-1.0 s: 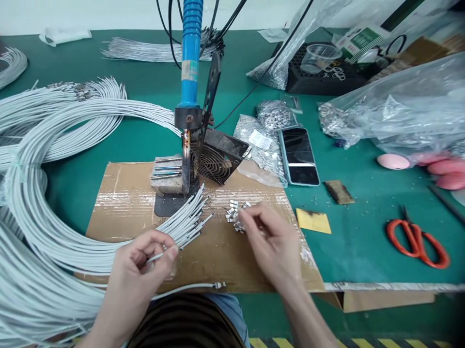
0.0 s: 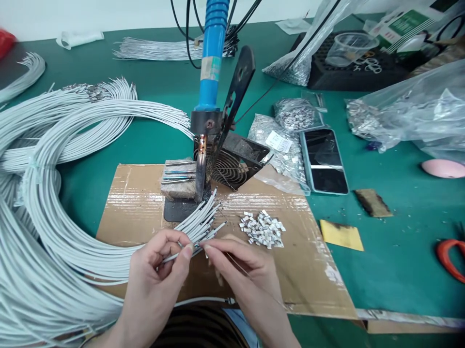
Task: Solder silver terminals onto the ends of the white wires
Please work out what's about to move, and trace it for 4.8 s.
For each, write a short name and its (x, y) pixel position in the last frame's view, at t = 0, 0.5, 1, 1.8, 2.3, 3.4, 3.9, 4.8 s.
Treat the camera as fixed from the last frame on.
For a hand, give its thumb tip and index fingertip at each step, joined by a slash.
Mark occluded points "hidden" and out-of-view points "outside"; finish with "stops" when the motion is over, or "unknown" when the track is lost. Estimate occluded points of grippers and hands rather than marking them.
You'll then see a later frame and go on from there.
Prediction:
white wire: (171, 258) (176, 268) (179, 269) (176, 260) (176, 262) (178, 262) (178, 260) (173, 234)
thin solder wire: (254, 281) (243, 285) (240, 291) (250, 285) (250, 285) (257, 281) (257, 284) (246, 263)
small silver terminal: (203, 246) (199, 249) (201, 249) (201, 249) (202, 250) (205, 253) (204, 252) (200, 222)
left hand: (195, 245)/(190, 251) (197, 247)/(193, 254) (199, 245)/(196, 256) (203, 250)/(192, 257) (203, 250)/(193, 258) (205, 254)/(198, 264) (204, 252)/(199, 263) (192, 225)/(190, 229)
right hand: (204, 246)/(197, 246) (201, 248)/(189, 253) (199, 254)/(191, 255) (207, 251)/(201, 249) (207, 253)/(201, 252) (210, 248)/(204, 243) (209, 248)/(201, 242) (225, 233)/(230, 254)

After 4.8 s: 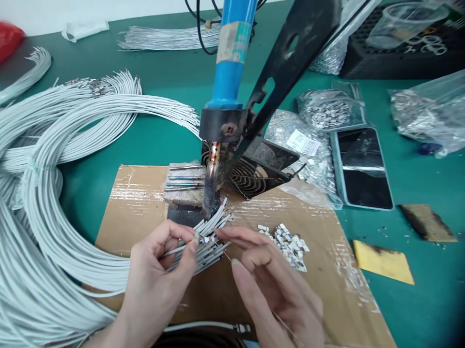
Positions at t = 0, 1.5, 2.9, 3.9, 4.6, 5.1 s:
white wire: (174, 251) (175, 233) (174, 233) (174, 235) stops
thin solder wire: (263, 302) (268, 283) (267, 283) (266, 280) stops
small silver terminal: (206, 239) (208, 222) stops
left hand: (197, 241)/(195, 247) (199, 222)/(197, 229) (199, 224)/(196, 228) (200, 224)/(198, 232) (199, 225)/(197, 232) (200, 229)/(197, 235)
right hand: (237, 257)/(242, 286) (226, 237)/(234, 262) (224, 236)/(231, 258) (221, 235)/(227, 257) stops

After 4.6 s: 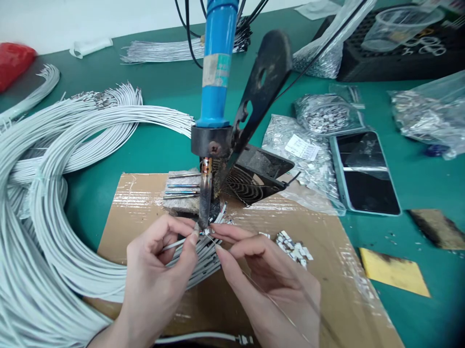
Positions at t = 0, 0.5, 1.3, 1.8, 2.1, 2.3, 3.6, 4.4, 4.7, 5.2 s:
white wire: (173, 246) (174, 246) (175, 246) (174, 245) (174, 246) (174, 246) (195, 347) outside stops
white wire: hidden hidden hidden hidden hidden hidden hidden outside (195, 312) (186, 305)
thin solder wire: (263, 292) (262, 292) (257, 291) (254, 291) (254, 291) (254, 292) outside outside outside outside
small silver terminal: (206, 232) (205, 232) (205, 232) (206, 232) (205, 232) (205, 233) (237, 336) (242, 343) stops
small silver terminal: hidden hidden hidden hidden hidden hidden hidden (264, 274) (263, 279) (252, 293)
left hand: (198, 234)/(196, 241) (199, 238)/(195, 243) (191, 234)/(197, 244) (190, 234)/(197, 243) (191, 235)/(196, 244) (191, 234)/(197, 244) (179, 311)/(192, 293) outside (221, 302)/(213, 322) (216, 294)/(212, 309)
right hand: (218, 243)/(226, 268) (218, 244)/(225, 268) (218, 246)/(224, 267) (217, 245)/(222, 267) (215, 246)/(219, 263) (214, 246)/(217, 263) (361, 292)/(287, 275) (269, 273)/(269, 275) (264, 279)/(263, 278) (250, 295)/(249, 294)

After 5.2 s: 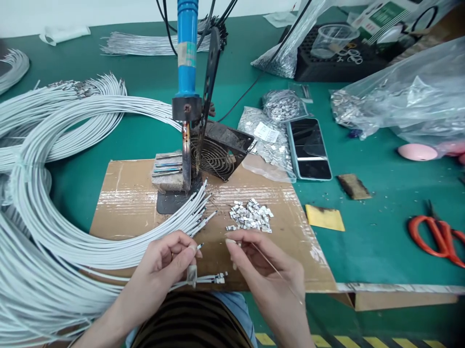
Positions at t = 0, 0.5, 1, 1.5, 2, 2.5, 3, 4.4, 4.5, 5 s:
white wire: (177, 256) (178, 257) (174, 262) (178, 268) (178, 267) (174, 262) (172, 255) (173, 249) (173, 249) (173, 246)
thin solder wire: (275, 269) (247, 269) (246, 266) (249, 273) (249, 272) (231, 290) (257, 269) (245, 257) stops
small silver terminal: (228, 241) (202, 249) (204, 255) (203, 264) (204, 252) (197, 248) (212, 243) (199, 243) (199, 243) (199, 239)
left hand: (200, 242)/(198, 259) (198, 245)/(190, 263) (202, 250)/(191, 266) (204, 257)/(187, 278) (205, 247)/(194, 273) (194, 241)/(192, 251) (194, 243)/(192, 250) (199, 247)/(192, 248) (198, 244)/(192, 248) (199, 240)/(192, 245)
right hand: (227, 242)/(226, 241) (204, 251)/(198, 243) (206, 251)/(198, 255) (201, 263)/(197, 273) (201, 249)/(201, 263) (203, 254)/(191, 249) (214, 240)/(209, 241) (203, 237)/(196, 232) stops

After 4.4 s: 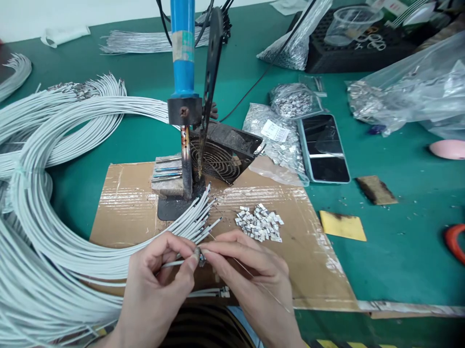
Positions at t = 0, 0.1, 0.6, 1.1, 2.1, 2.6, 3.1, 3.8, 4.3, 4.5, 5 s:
white wire: (173, 264) (173, 263) (173, 259) (168, 238) (164, 215) stops
thin solder wire: (253, 276) (252, 276) (252, 274) (249, 267) (240, 243) (240, 242) (238, 241) stops
small silver terminal: (201, 257) (201, 257) (201, 252) (197, 225) (191, 205) stops
left hand: (201, 260)/(194, 263) (200, 257)/(193, 263) (201, 253)/(194, 260) (191, 230)/(186, 237) (187, 207)/(183, 209) stops
right hand: (205, 249)/(197, 246) (203, 249)/(196, 246) (204, 245)/(195, 244) (227, 232)/(228, 256) (208, 217)/(213, 231) (209, 216)/(213, 230) (208, 215)/(213, 231) (206, 214)/(211, 229) stops

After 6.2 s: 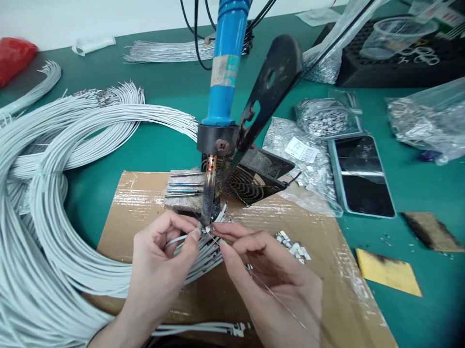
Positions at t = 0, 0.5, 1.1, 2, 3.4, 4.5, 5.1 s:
white wire: (177, 239) (177, 241) (177, 241) (180, 266) (185, 327) (202, 341) (202, 341)
white wire: hidden hidden hidden hidden hidden outside (188, 312)
thin solder wire: (262, 282) (261, 284) (263, 288) (264, 300) (365, 328) outside outside
small silver terminal: (207, 229) (207, 230) (207, 230) (214, 252) (235, 325) (243, 340) hidden
small silver terminal: hidden hidden hidden hidden hidden (272, 274) (221, 311)
left hand: (201, 232)/(197, 237) (202, 233)/(199, 237) (199, 233)/(197, 239) (203, 253)/(201, 263) (166, 294)/(179, 288) (180, 343)/outside (215, 305)/(212, 318)
right hand: (221, 239)/(226, 262) (220, 241)/(225, 260) (220, 241)/(222, 258) (228, 245)/(222, 261) (355, 278)/(293, 272) (274, 275)/(270, 276) (223, 308)/(210, 307)

